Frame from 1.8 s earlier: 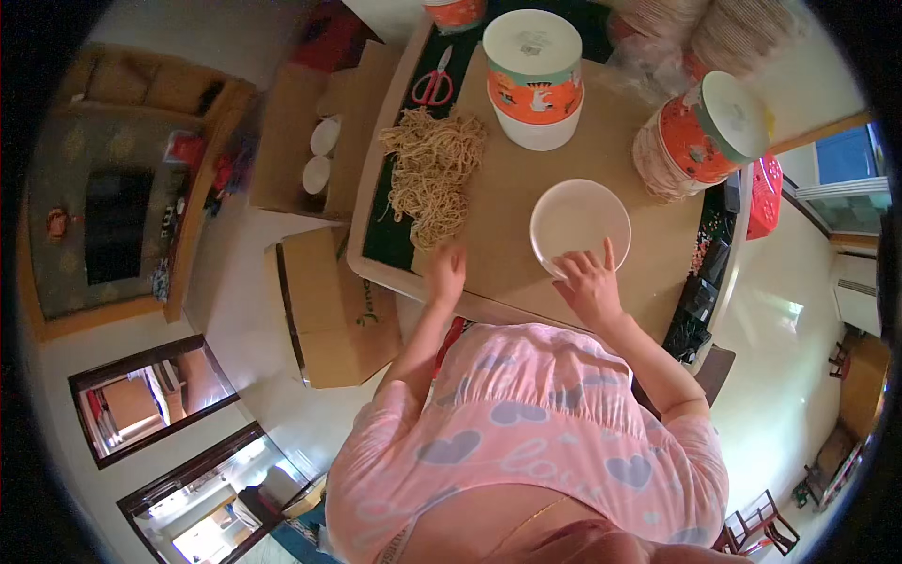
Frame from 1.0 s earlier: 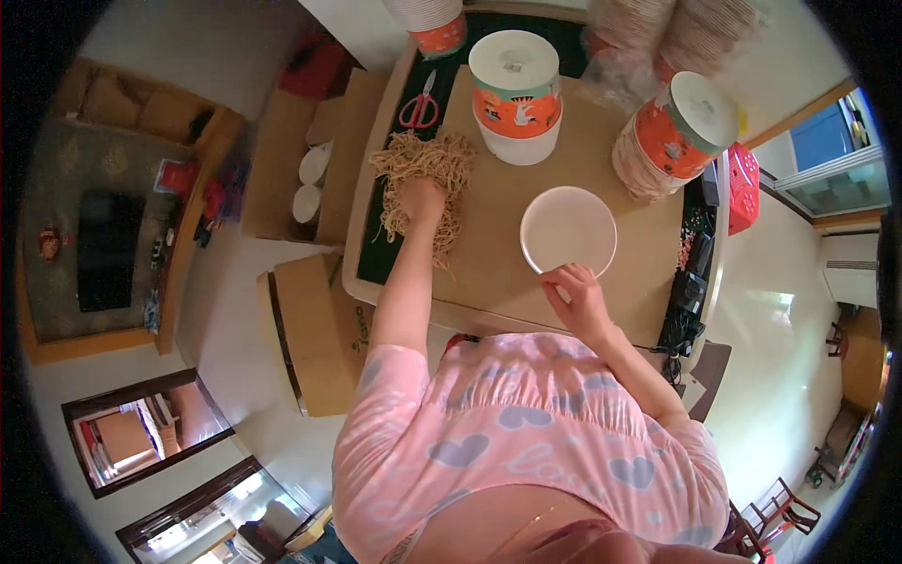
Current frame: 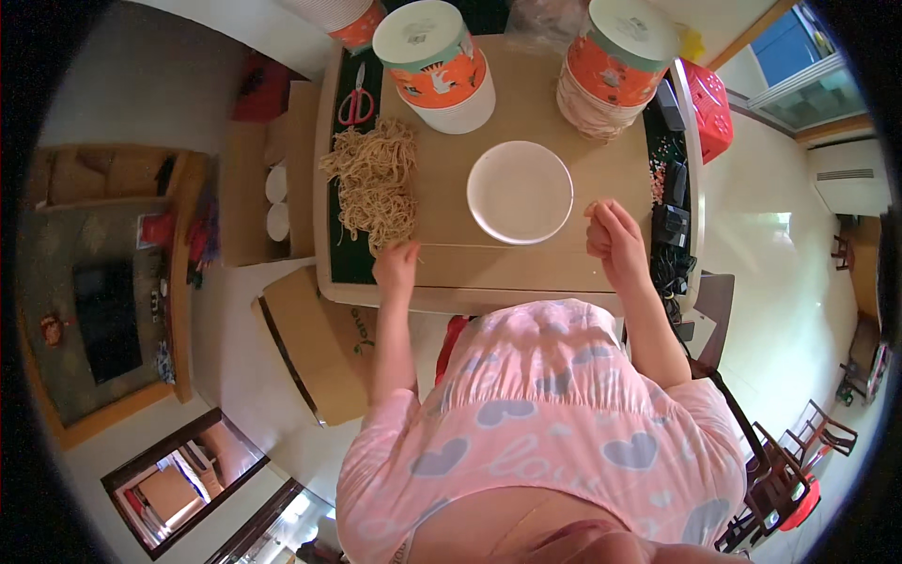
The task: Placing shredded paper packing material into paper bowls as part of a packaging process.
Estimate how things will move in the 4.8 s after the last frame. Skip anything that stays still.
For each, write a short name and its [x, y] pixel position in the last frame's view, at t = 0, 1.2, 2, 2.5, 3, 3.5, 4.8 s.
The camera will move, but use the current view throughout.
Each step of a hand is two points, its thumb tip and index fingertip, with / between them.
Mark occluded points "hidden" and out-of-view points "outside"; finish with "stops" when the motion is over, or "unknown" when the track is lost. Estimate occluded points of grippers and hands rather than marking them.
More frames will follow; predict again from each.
orange paper bucket with white interior: [520, 192] [520, 192] [520, 192] [520, 192] [520, 191] [503, 173] [495, 190]
single strand of tan twine: [500, 247] [547, 237] [574, 240] [583, 237] [576, 245] [575, 239] [566, 233]
left hand: [418, 246]/[417, 243] [517, 237]/[521, 223] [536, 264]/[542, 243] [545, 249]/[544, 248] [543, 234]/[543, 226] [511, 203]/[518, 189] [528, 203]/[529, 205]
right hand: [600, 204]/[588, 215] [560, 240]/[553, 239] [563, 267]/[559, 266] [550, 261]/[550, 251] [567, 238]/[571, 239] [538, 200]/[542, 197] [546, 232]/[546, 223]

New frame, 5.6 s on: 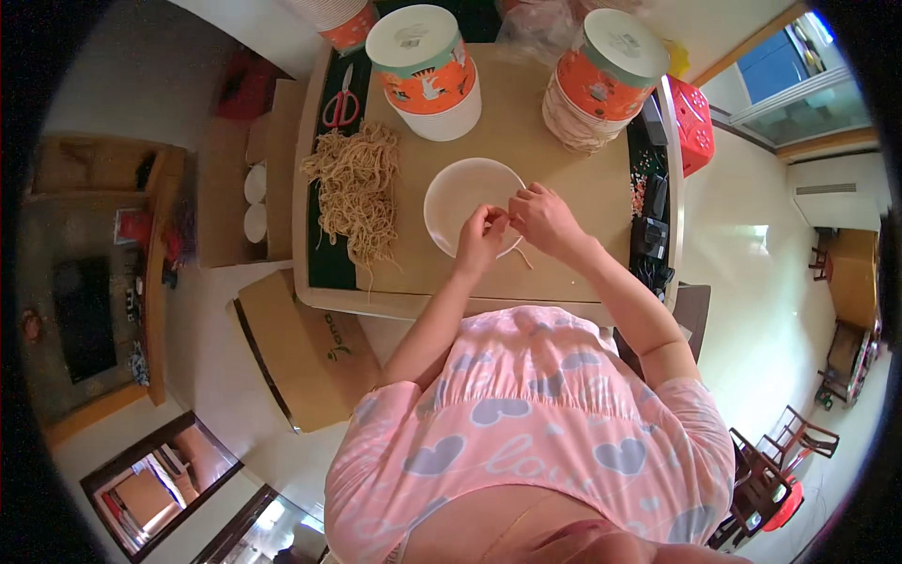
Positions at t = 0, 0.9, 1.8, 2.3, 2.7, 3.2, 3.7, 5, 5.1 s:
single strand of tan twine: [516, 240] [509, 236] [502, 237] [500, 234] [499, 236] [498, 236] [497, 237] stops
left hand: [504, 217]/[503, 216] [517, 222]/[517, 222] [500, 219]/[513, 212] [505, 204]/[509, 209] [505, 203]/[510, 208] [502, 207]/[506, 209] [506, 208]/[507, 207] [492, 203]/[492, 209] [495, 206]/[496, 213]

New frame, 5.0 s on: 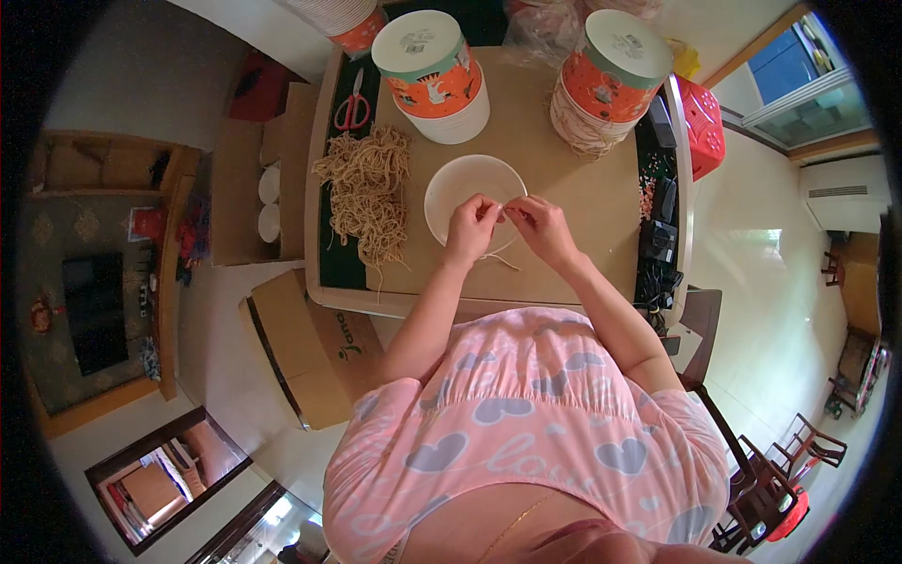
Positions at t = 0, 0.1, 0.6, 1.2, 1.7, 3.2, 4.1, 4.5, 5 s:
orange paper bucket with white interior: [475, 204] [477, 204] [475, 206] [471, 205] [465, 206] [475, 217] [475, 217] [497, 220] [546, 175]
single strand of tan twine: [495, 240] [498, 239] [497, 240] [536, 243] [534, 237] [554, 231] [561, 191] [527, 181] [488, 175]
left hand: [500, 205]/[500, 211] [503, 208]/[504, 216] [499, 209]/[499, 214] [544, 266]/[539, 276] [547, 252]/[545, 265] [564, 241]/[571, 242] [560, 207]/[569, 207] [523, 203]/[536, 196] [468, 180]/[488, 182]
right hand: [515, 213]/[512, 210] [518, 211]/[515, 208] [512, 216]/[511, 210] [529, 217]/[529, 214] [525, 222]/[521, 210] [662, 169]/[682, 150] [624, 178]/[620, 171] [533, 192]/[533, 190] [505, 186]/[496, 175]

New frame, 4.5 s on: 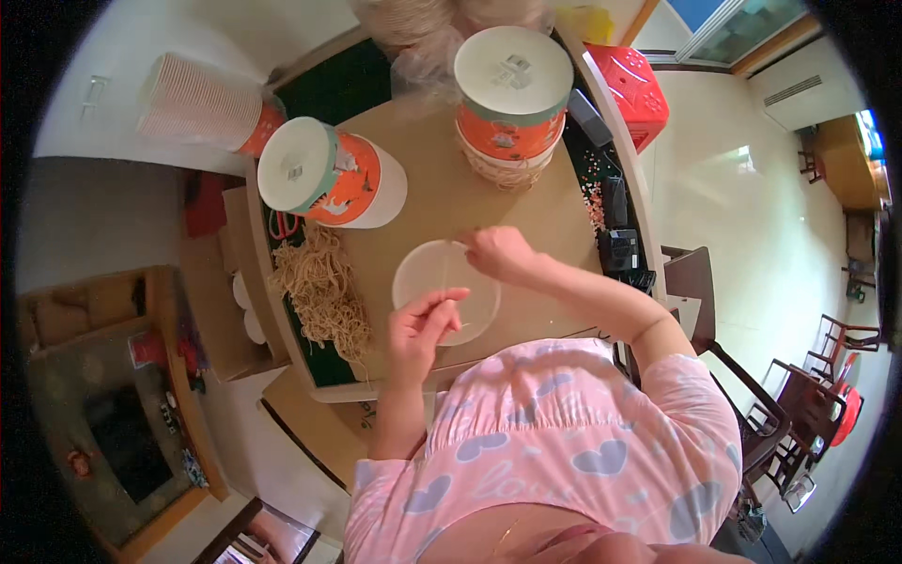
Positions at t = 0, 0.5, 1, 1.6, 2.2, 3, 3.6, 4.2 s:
orange paper bucket with white interior: [447, 290] [475, 239] stops
single strand of tan twine: [447, 279] [409, 283] [467, 332] [475, 329] [473, 320] [509, 278] [507, 270] [510, 265]
left hand: [449, 305]/[460, 290] [392, 295]/[410, 290] [418, 291]/[436, 286] [508, 353]/[517, 333] [482, 338]/[497, 339] [545, 274]/[546, 281] [524, 258]/[521, 270] [526, 254]/[522, 270]
right hand: [472, 253]/[472, 249] [431, 283]/[420, 271] [540, 350]/[532, 354] [534, 368]/[515, 357] [614, 545]/outside [551, 247]/[545, 241] [534, 267]/[535, 264] [538, 263]/[540, 260]

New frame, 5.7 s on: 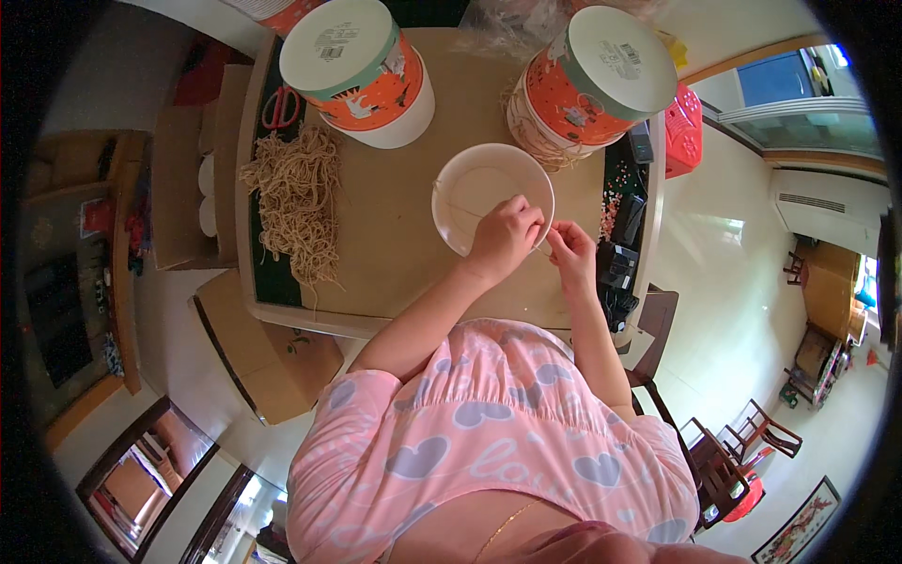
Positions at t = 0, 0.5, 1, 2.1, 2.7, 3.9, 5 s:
orange paper bucket with white interior: [492, 202] [479, 211] [474, 221] [454, 229] [455, 232] [450, 238] [447, 228]
single strand of tan twine: [479, 216] [497, 221] [492, 226] [477, 241] [474, 243] [479, 241] [472, 236]
left hand: [535, 226]/[533, 224] [527, 226]/[518, 216] [522, 237]/[521, 227] [510, 261]/[505, 256] [504, 257]/[503, 256] [491, 254]/[488, 251] [484, 229]/[486, 236]
right hand: [548, 230]/[545, 227] [536, 226]/[537, 220] [522, 228]/[523, 223] [519, 241]/[519, 239] [523, 254]/[522, 228] [513, 233]/[518, 229] [498, 243]/[501, 239]

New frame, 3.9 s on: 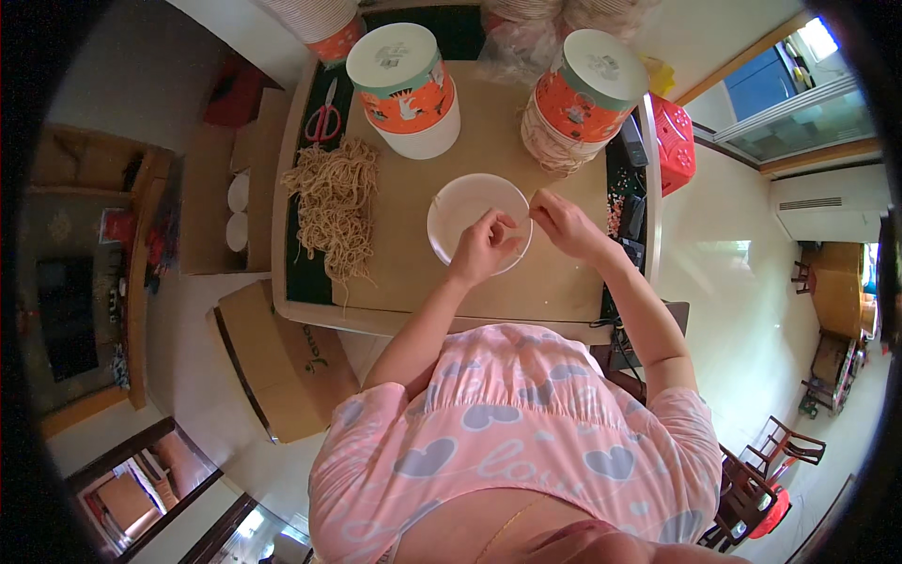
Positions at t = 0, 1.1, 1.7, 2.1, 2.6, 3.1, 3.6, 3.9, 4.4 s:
single strand of tan twine: [505, 226] [498, 226] [497, 226] [496, 226] [494, 225] [482, 230] [483, 234] [481, 233] [491, 237]
left hand: [515, 239]/[512, 237] [507, 221]/[510, 227] [505, 223]/[508, 225] [505, 226]/[509, 227] [504, 226]/[507, 226] [486, 227]/[489, 228] [496, 236]/[498, 237] [490, 234]/[493, 234] [500, 238]/[502, 242]
right hand: [534, 215]/[538, 213] [520, 230]/[523, 226] [527, 235]/[520, 221] [520, 229]/[518, 223] [517, 230]/[518, 221] [509, 233]/[507, 227] [510, 232]/[508, 227] [509, 231]/[508, 225] [522, 235]/[523, 230]

